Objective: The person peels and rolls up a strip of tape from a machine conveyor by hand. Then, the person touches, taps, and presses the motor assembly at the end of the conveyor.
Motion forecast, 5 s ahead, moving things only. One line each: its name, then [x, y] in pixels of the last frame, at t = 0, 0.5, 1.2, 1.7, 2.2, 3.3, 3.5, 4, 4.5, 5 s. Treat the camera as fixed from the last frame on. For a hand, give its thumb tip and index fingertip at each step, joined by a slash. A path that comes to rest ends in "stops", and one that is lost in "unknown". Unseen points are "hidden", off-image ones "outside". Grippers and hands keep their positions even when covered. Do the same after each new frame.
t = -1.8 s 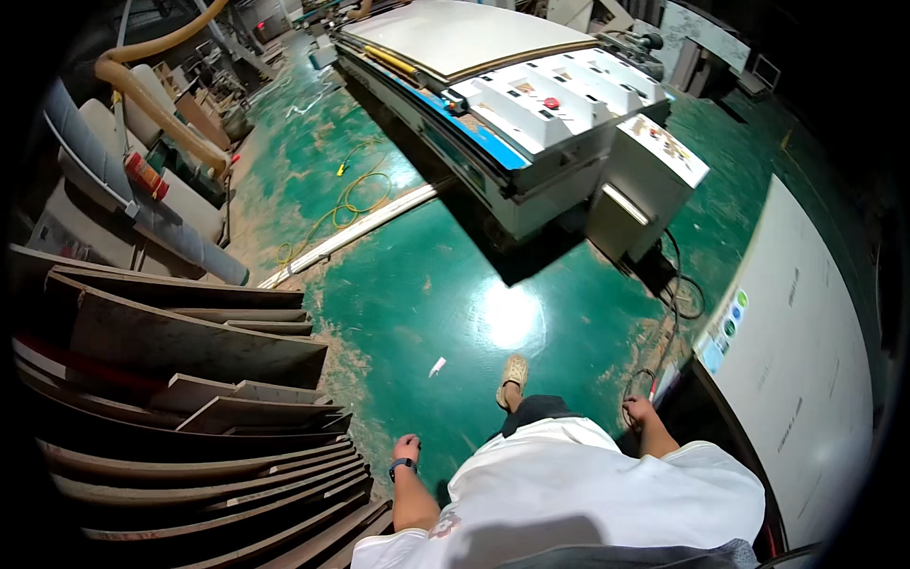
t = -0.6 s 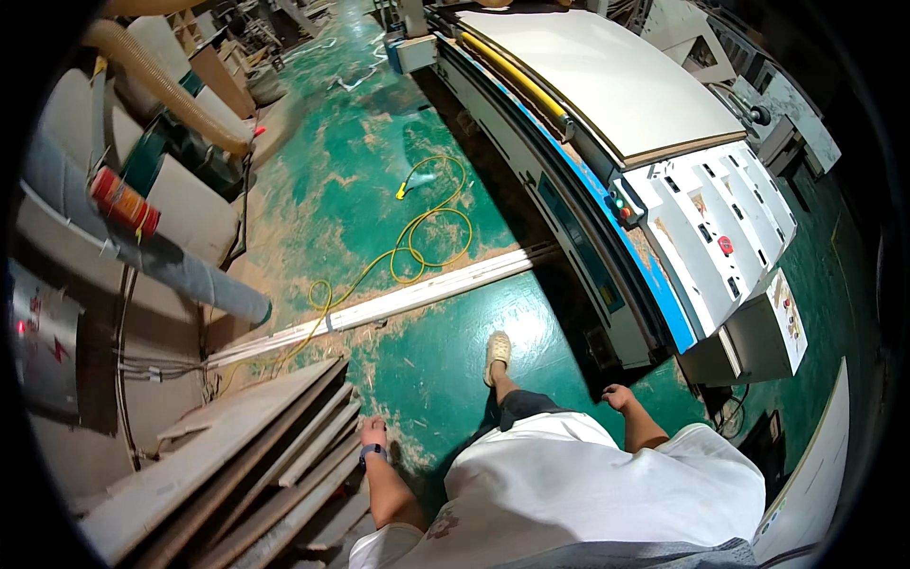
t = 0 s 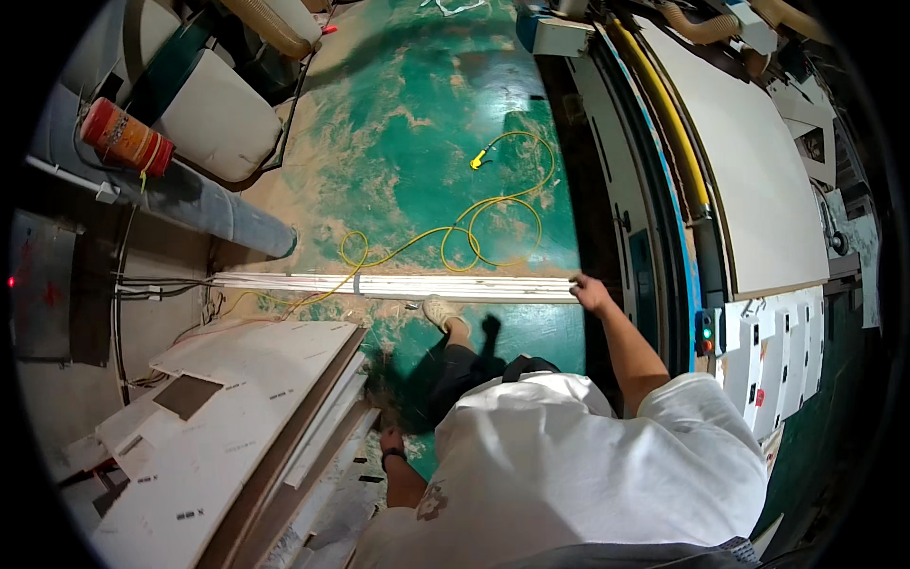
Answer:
left hand: [397, 428]/[396, 427] [338, 292]/[339, 293] [328, 183]/[327, 189] [338, 128]/[338, 133] [378, 6]/[378, 8] outside outside outside outside outside
right hand: [572, 290]/[573, 280] [538, 260]/[542, 254] [486, 108]/[489, 108] [488, 80]/[493, 84] [490, 78]/[494, 84] outside outside outside outside outside

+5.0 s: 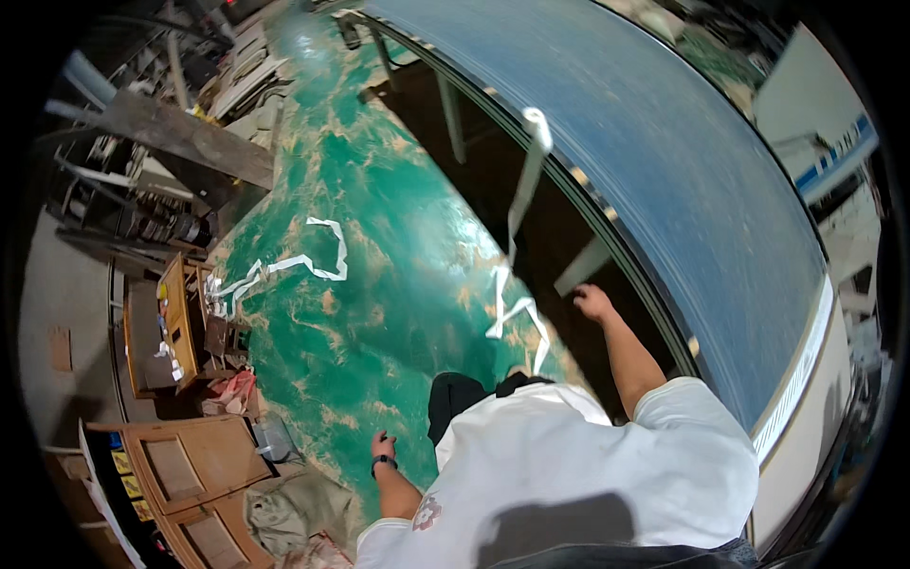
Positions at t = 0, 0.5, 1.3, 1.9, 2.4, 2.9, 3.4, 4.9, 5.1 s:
white label tape roll with trailing strip: [535, 122] [535, 122] [534, 151] [356, 95] [319, 110] [278, 134] [288, 103] [285, 94] [283, 96]
left hand: [391, 443]/[384, 435] [364, 385]/[365, 389] [307, 207]/[308, 209] [357, 91]/[366, 92] [314, 116]/[334, 112] [276, 141]/[287, 125] [278, 106]/[281, 85] [279, 102]/[294, 91] [282, 106]/[297, 94]
right hand: [571, 301]/[572, 289] [522, 130]/[524, 117] [538, 136]/[558, 141] [359, 94]/[370, 93] [314, 112]/[327, 112] [269, 151]/[289, 148] [284, 127]/[299, 126] [284, 94]/[300, 95] [278, 98]/[295, 89]

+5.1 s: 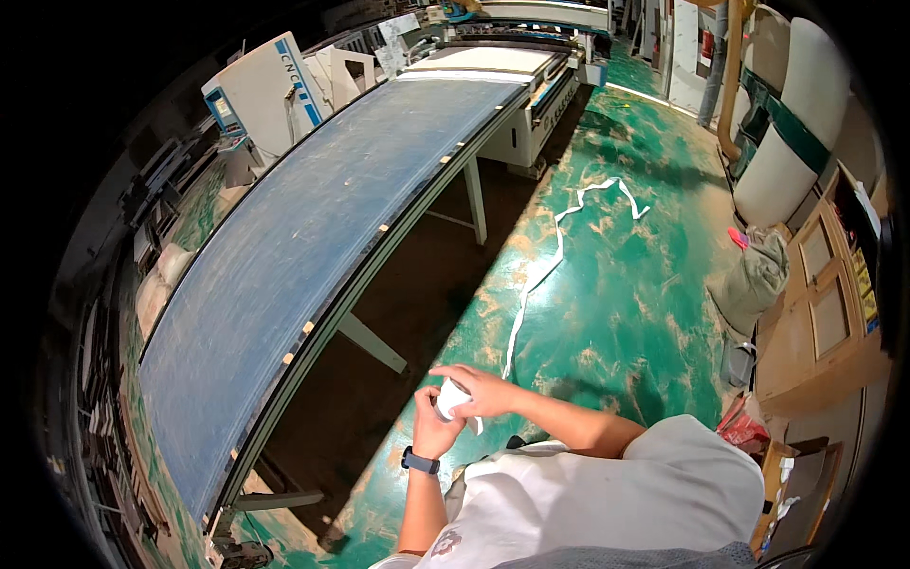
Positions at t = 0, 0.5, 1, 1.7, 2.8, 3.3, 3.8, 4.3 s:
white label tape roll with trailing strip: [451, 400] [448, 404] [451, 421] [410, 425] [437, 425] [420, 420] [462, 417] [474, 438]
left hand: [462, 415]/[436, 385] [458, 417]/[435, 388] [454, 434]/[438, 398] [420, 433]/[395, 408] [423, 416]/[426, 406] [413, 423]/[408, 415] [463, 426]/[447, 404] [460, 425]/[466, 414]
right hand: [456, 412]/[437, 372] [463, 404]/[445, 383] [471, 401]/[462, 390] [491, 429]/[474, 411] [445, 429]/[430, 414] [458, 417]/[452, 409] [477, 384]/[469, 381] [461, 387]/[453, 396]

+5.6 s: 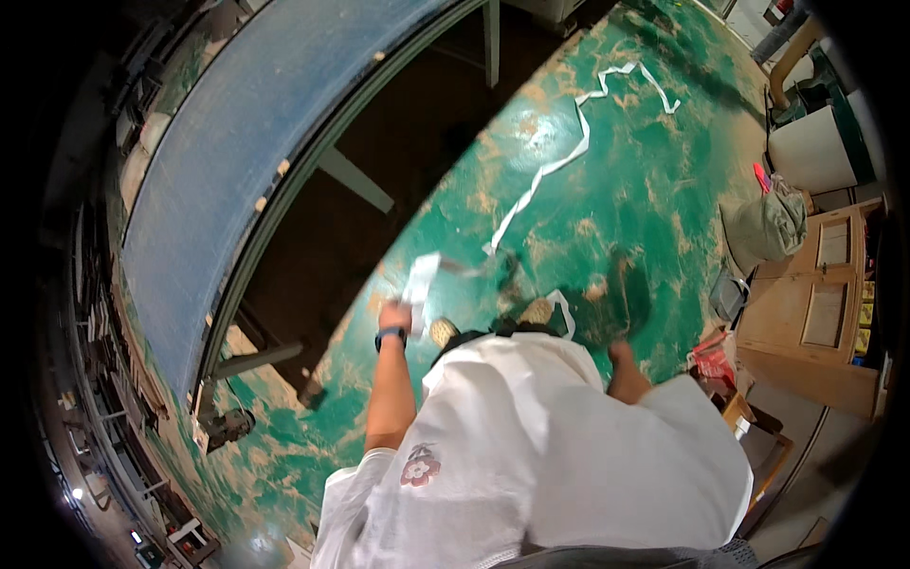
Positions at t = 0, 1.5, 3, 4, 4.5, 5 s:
white label tape roll with trailing strip: [409, 310] [403, 40] outside outside outside outside
left hand: [410, 309]/[407, 307] [402, 37]/[390, 38] outside outside outside outside
right hand: [609, 346]/[612, 346] [628, 177]/[628, 179] [623, 65]/[624, 68] [671, 115]/[670, 117] [697, 94]/[696, 95] [706, 97]/[705, 99]

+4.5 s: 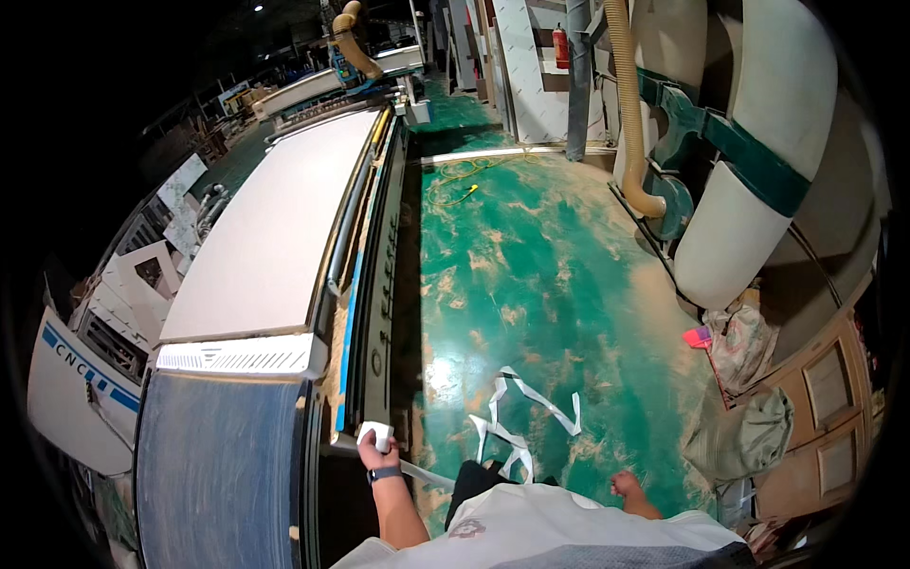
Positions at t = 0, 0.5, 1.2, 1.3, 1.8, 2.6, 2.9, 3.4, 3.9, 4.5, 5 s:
white label tape roll with trailing strip: [375, 437] [440, 298] [439, 210] [451, 185] [500, 125] [459, 98] [454, 106] [434, 124] [423, 168] [483, 143] [539, 161]
left hand: [371, 429]/[371, 426] [437, 303]/[432, 303] [436, 218]/[433, 221] [451, 195]/[449, 196] [497, 133]/[498, 136] [457, 111]/[459, 113] [452, 114]/[452, 116] [435, 133]/[433, 136] [423, 177]/[422, 182] [482, 150]/[489, 155] [545, 170]/[540, 174]
right hand: [613, 477]/[611, 480] [619, 435]/[619, 438] [531, 221]/[530, 225] [515, 200]/[513, 203] [508, 122]/[499, 128] [462, 90]/[455, 96] [454, 106]/[452, 108] [442, 125]/[440, 128] [483, 140]/[484, 141] [434, 137]/[435, 137] [465, 160]/[466, 164]

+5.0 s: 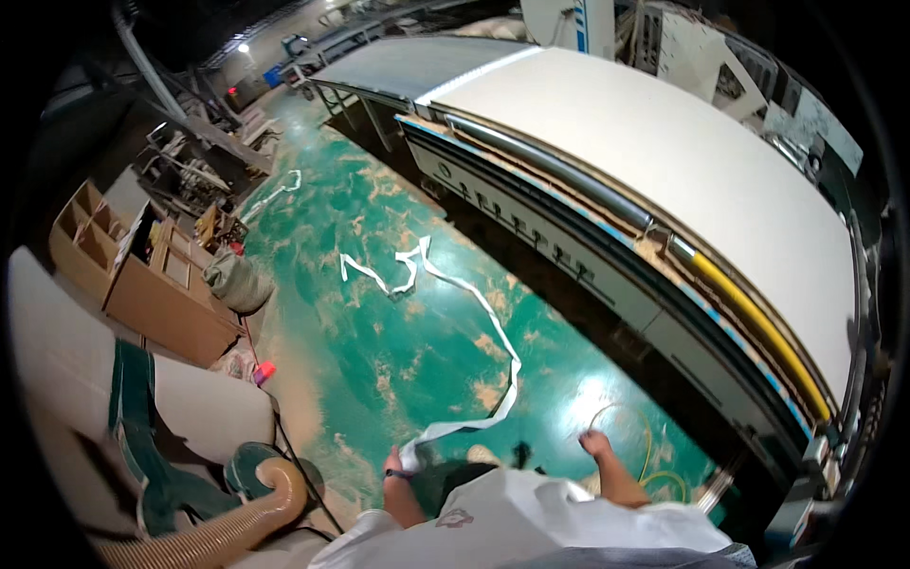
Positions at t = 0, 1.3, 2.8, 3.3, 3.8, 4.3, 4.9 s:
white label tape roll with trailing strip: [407, 457] [456, 229] [369, 100] [381, 85] [374, 79] [374, 79] hidden
left hand: [395, 441]/[408, 442] [340, 371]/[341, 378] [305, 186]/[305, 188] [306, 166]/[306, 168] [304, 156]/[304, 158] [310, 130]/[311, 132] [298, 132]/[299, 134]
right hand: [581, 437]/[582, 440] [457, 232]/[465, 228] [369, 103]/[373, 97] [379, 87]/[385, 83] [355, 89]/[360, 85] [345, 89]/[350, 87] [329, 80]/[330, 79]

